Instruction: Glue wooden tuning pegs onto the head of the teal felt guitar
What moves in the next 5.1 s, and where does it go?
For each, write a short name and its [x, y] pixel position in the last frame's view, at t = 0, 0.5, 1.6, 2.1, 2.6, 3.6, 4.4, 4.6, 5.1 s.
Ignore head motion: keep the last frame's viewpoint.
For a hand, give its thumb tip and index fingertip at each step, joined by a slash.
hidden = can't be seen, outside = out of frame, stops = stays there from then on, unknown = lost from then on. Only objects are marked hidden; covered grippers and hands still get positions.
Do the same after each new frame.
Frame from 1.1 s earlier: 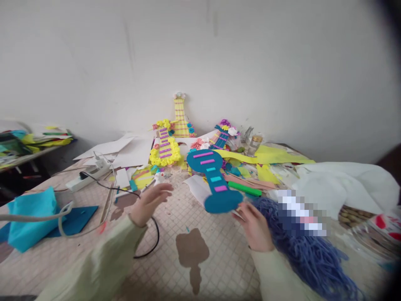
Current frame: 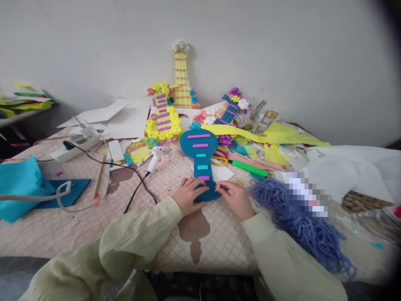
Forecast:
teal felt guitar: [202, 163] [201, 163] [201, 165] [201, 164] [202, 164] [198, 163] [195, 161] [195, 164] [193, 157]
small wooden peg: [219, 186] [217, 189] [216, 193] [216, 192] hidden hidden hidden hidden [236, 203]
left hand: [205, 203]/[210, 189] [207, 202]/[212, 195] [207, 205]/[212, 199] [207, 205]/[212, 199] [206, 203]/[218, 196] [207, 201]/[215, 196] [201, 199]/[212, 192] [203, 203]/[211, 191] [202, 193]/[207, 183]
right hand: [218, 188]/[215, 187] [217, 191]/[213, 189] [217, 193]/[213, 195] [219, 192]/[214, 193] [234, 198]/[232, 197] [234, 202]/[233, 202] [235, 202]/[233, 201] [236, 201]/[233, 200] [232, 177]/[229, 177]

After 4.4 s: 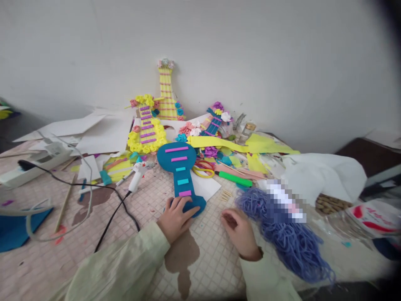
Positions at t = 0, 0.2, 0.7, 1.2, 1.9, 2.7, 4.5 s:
teal felt guitar: [182, 176] [182, 179] [179, 173] [169, 169] [177, 174] [179, 180] [181, 177]
red and yellow scissors: [204, 170] [204, 170] [204, 170] [216, 174] [239, 182] [229, 239] [196, 179]
left hand: [190, 218]/[200, 209] [192, 222]/[199, 208] [189, 213]/[194, 201] [181, 210]/[182, 202] [190, 208]/[188, 190] [225, 251]/[211, 216] [190, 220]/[193, 193]
right hand: [224, 217]/[222, 216] [225, 216]/[222, 216] [220, 191]/[216, 190] unknown

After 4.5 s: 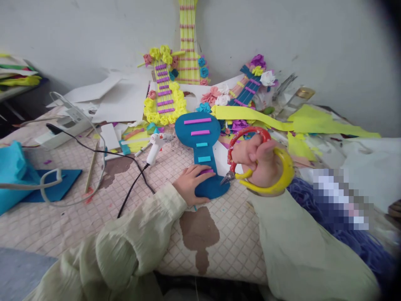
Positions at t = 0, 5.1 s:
teal felt guitar: [203, 154] [211, 157]
red and yellow scissors: [247, 166] [296, 139]
left hand: [210, 202]/[215, 174] [214, 211]/[224, 197]
right hand: [269, 141]/[254, 164] [386, 98]/[320, 119]

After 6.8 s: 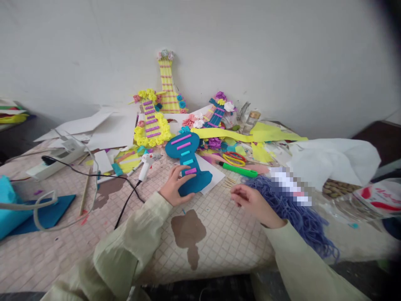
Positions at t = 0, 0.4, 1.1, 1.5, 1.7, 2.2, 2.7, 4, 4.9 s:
teal felt guitar: [188, 161] [187, 162] [199, 155] [189, 151] [189, 153] [190, 153] [190, 154] [193, 154] [188, 155]
small wooden peg: [233, 193] [210, 171] [226, 158] [227, 159] [226, 166] [228, 181] [207, 176] [205, 177] hidden
left hand: [195, 194]/[198, 175] [189, 203]/[180, 177] [202, 181]/[198, 180] [192, 173]/[186, 172] [192, 177]/[187, 175] [194, 179]/[190, 174] [198, 181]/[192, 175] [198, 184]/[193, 181] [196, 180]/[190, 177]
right hand: [232, 195]/[231, 195] [208, 174]/[207, 176] [228, 162]/[224, 160] [230, 159]/[228, 158] [228, 169]/[227, 169] [229, 181]/[230, 183] [209, 179]/[206, 178] [211, 176]/[208, 178] [230, 158]/[231, 156]

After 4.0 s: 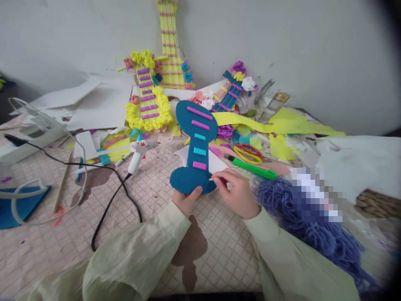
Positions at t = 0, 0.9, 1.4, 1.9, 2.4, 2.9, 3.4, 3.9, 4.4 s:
teal felt guitar: [199, 149] [190, 150] [187, 161] [190, 162] [190, 162] [191, 156] [189, 162] stops
red and yellow scissors: [245, 153] [244, 150] [283, 146] [254, 270] [333, 250] [266, 173] [266, 168] [230, 166] [226, 169]
left hand: [201, 186]/[194, 178] [199, 182]/[192, 174] [204, 193]/[208, 204] [247, 255]/[243, 249] [215, 202]/[206, 194] [203, 201]/[191, 170] [202, 208]/[191, 177] [196, 210]/[188, 177] [197, 209]/[189, 176]
right hand: [220, 177]/[215, 179] [242, 152]/[244, 148] [280, 155]/[268, 162] [273, 288]/[254, 264] [363, 247]/[319, 227] [293, 148]/[273, 170] [303, 150]/[269, 156] [226, 154]/[222, 168] [224, 157]/[221, 171]

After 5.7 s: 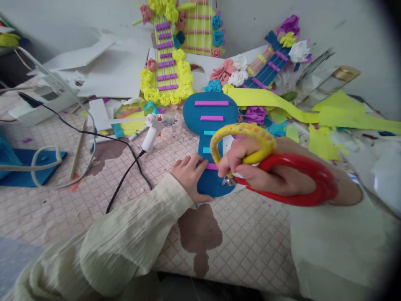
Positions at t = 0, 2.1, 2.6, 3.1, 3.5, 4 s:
red and yellow scissors: [260, 167] hidden [254, 174] [278, 163] [358, 140] [329, 132]

